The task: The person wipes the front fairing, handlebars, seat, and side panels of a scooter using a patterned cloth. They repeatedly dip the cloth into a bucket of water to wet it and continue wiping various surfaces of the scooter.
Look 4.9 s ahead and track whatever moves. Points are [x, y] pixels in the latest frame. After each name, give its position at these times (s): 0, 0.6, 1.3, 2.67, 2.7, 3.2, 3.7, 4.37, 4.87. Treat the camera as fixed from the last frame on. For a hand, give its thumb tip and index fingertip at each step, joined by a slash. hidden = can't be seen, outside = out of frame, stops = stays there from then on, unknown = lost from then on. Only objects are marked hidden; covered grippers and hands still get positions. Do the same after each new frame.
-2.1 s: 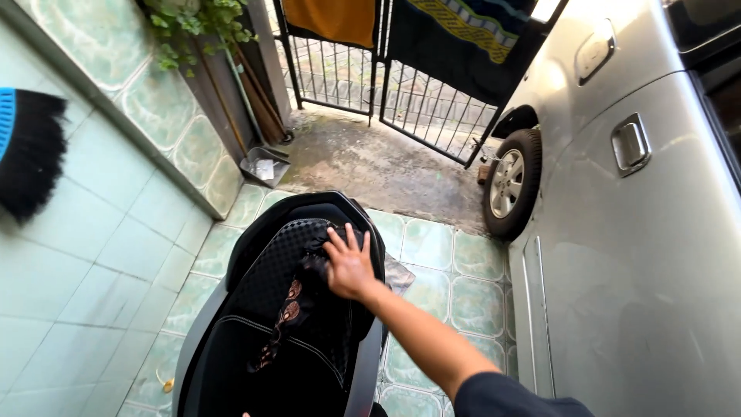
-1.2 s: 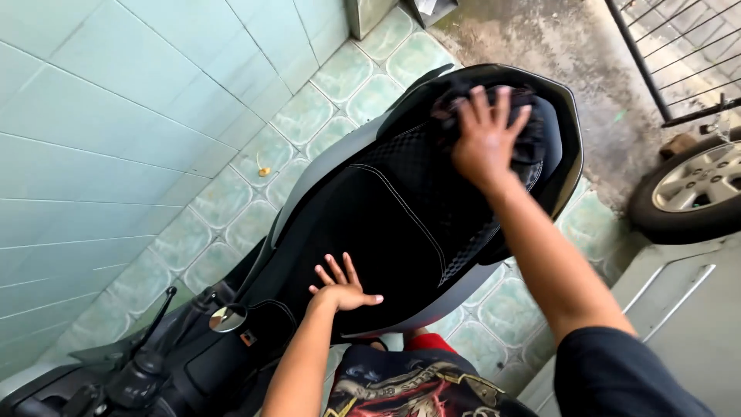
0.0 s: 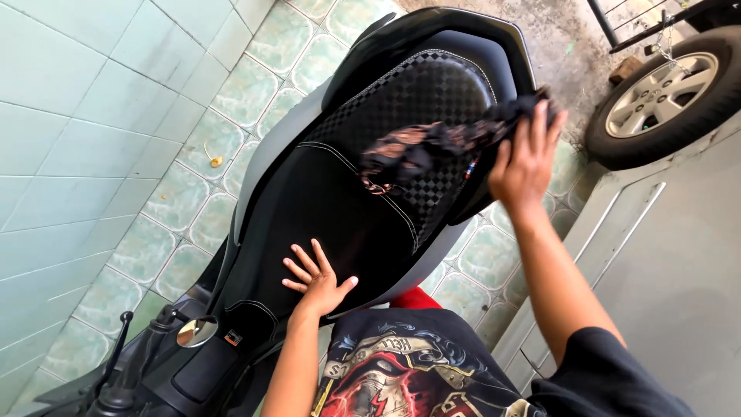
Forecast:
black patterned cloth: [446, 141] [381, 81] [468, 157] [407, 259] [405, 261] [425, 281] [458, 221] [456, 243] [431, 269]
left hand: [357, 280]/[310, 243] [358, 281]/[310, 244] [360, 278]/[312, 242] outside outside [395, 281]/[385, 266] [409, 259]/[391, 237] [411, 263]/[393, 241] unknown
right hand: [500, 141]/[516, 116] [344, 95]/[340, 71] [488, 193]/[513, 169] unknown

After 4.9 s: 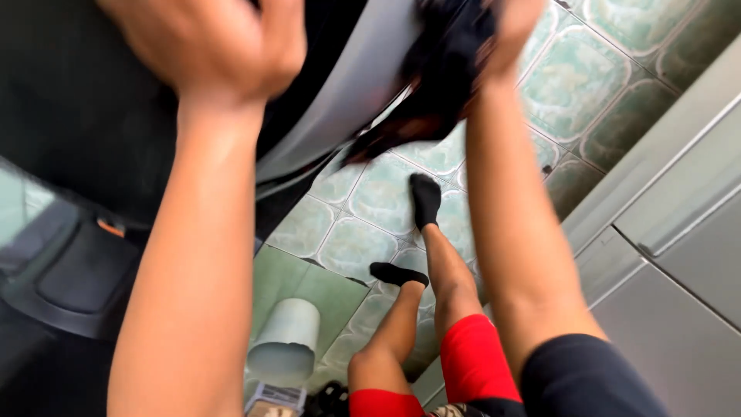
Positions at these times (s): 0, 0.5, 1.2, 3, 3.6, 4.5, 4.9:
black patterned cloth: [438, 75] [238, 166] [188, 241] hidden [195, 356] [254, 256] [283, 184]
right hand: [443, 62]/[479, 32] [235, 213]/[213, 197] [223, 259]/[198, 255] unknown

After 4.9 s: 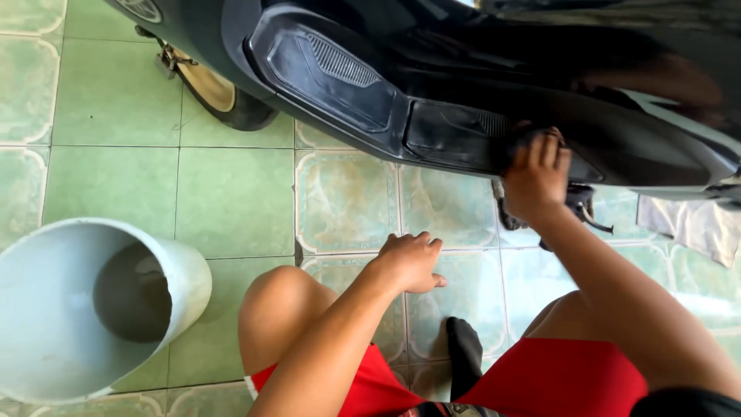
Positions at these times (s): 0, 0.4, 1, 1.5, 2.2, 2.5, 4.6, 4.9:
black patterned cloth: [533, 145] [419, 145] [446, 157] [661, 140] [555, 175] [569, 157] [430, 11] outside
left hand: [440, 284]/[430, 247] [430, 278]/[419, 245] [435, 273]/[428, 238] [438, 277]/[431, 240] [444, 272]/[438, 236] [446, 274]/[440, 237] [442, 278]/[434, 246] [443, 280]/[434, 247]
right hand: [513, 181]/[520, 143] [426, 181]/[449, 116] [454, 184]/[473, 140] [609, 149]/[637, 123] [575, 179]/[564, 144] [540, 161]/[534, 126] outside outside

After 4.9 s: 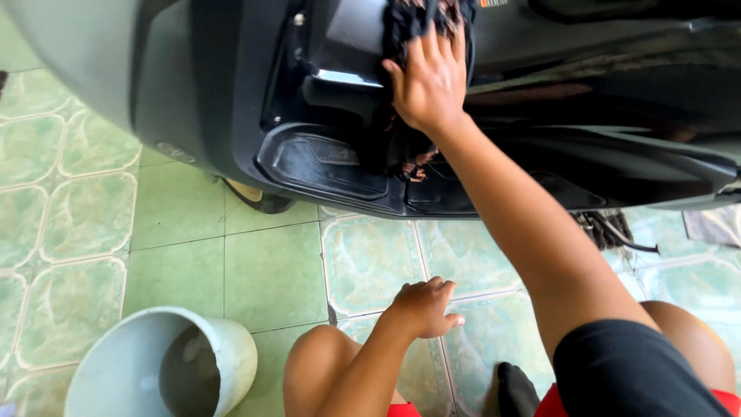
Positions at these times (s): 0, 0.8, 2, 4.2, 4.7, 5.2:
black patterned cloth: [415, 75] [338, 35] [516, 101] hidden outside [635, 202]
pale blue plastic bucket: [160, 367] [160, 367] [160, 367] [160, 367] [160, 367] [156, 384]
left hand: [460, 322]/[449, 290] [458, 313]/[447, 280] [444, 316]/[432, 283] [460, 311]/[451, 277] [404, 296]/[385, 260] [230, 400]/[222, 386]
right hand: [380, 66]/[403, 23] outside [511, 131]/[505, 89] unknown

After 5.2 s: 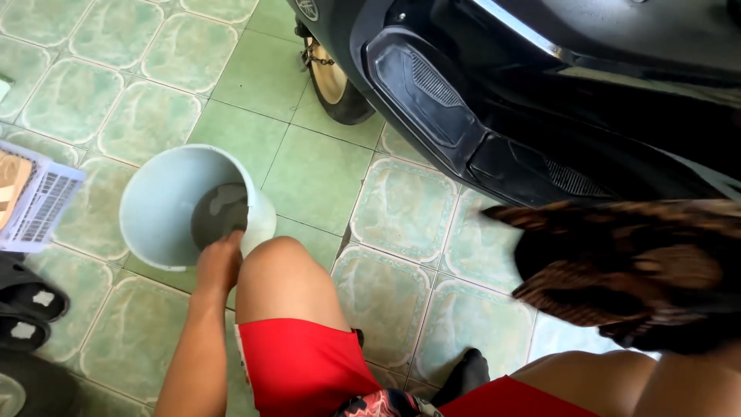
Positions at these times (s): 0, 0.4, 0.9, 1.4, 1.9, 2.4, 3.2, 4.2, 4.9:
black patterned cloth: [695, 258] [515, 273] [478, 275] [522, 299] [492, 256] [393, 242] [398, 248] [382, 246] [394, 248]
pale blue plastic bucket: [195, 208] [206, 204] [296, 187] [395, 222] [393, 230] [400, 235] stops
left hand: [242, 252]/[241, 238] [256, 215]/[261, 211] [355, 215]/[356, 209] [439, 280]/[437, 272] [413, 271]/[430, 244] [366, 209]/[372, 192] [386, 278]/[407, 234] [389, 235]/[395, 233] [385, 258]/[380, 250]

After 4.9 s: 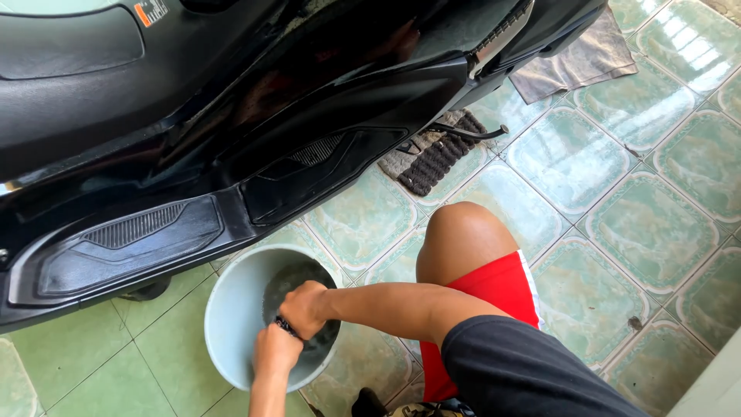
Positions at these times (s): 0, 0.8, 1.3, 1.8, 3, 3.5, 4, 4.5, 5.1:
black patterned cloth: [288, 327] [239, 306] [301, 244] [406, 93] [502, 92] [538, 81] [611, 48] [570, 57] [640, 71]
left hand: [295, 338]/[288, 335] [257, 324]/[233, 320] [277, 265]/[271, 236] unknown
right hand: [306, 333]/[301, 324] [233, 301]/[245, 284] [325, 229]/[336, 195] [424, 84]/[412, 91] [561, 45]/[557, 53] [608, 23]/[610, 24] [608, 105]/[590, 75] [609, 61]/[599, 62] [627, 66]/[595, 69]

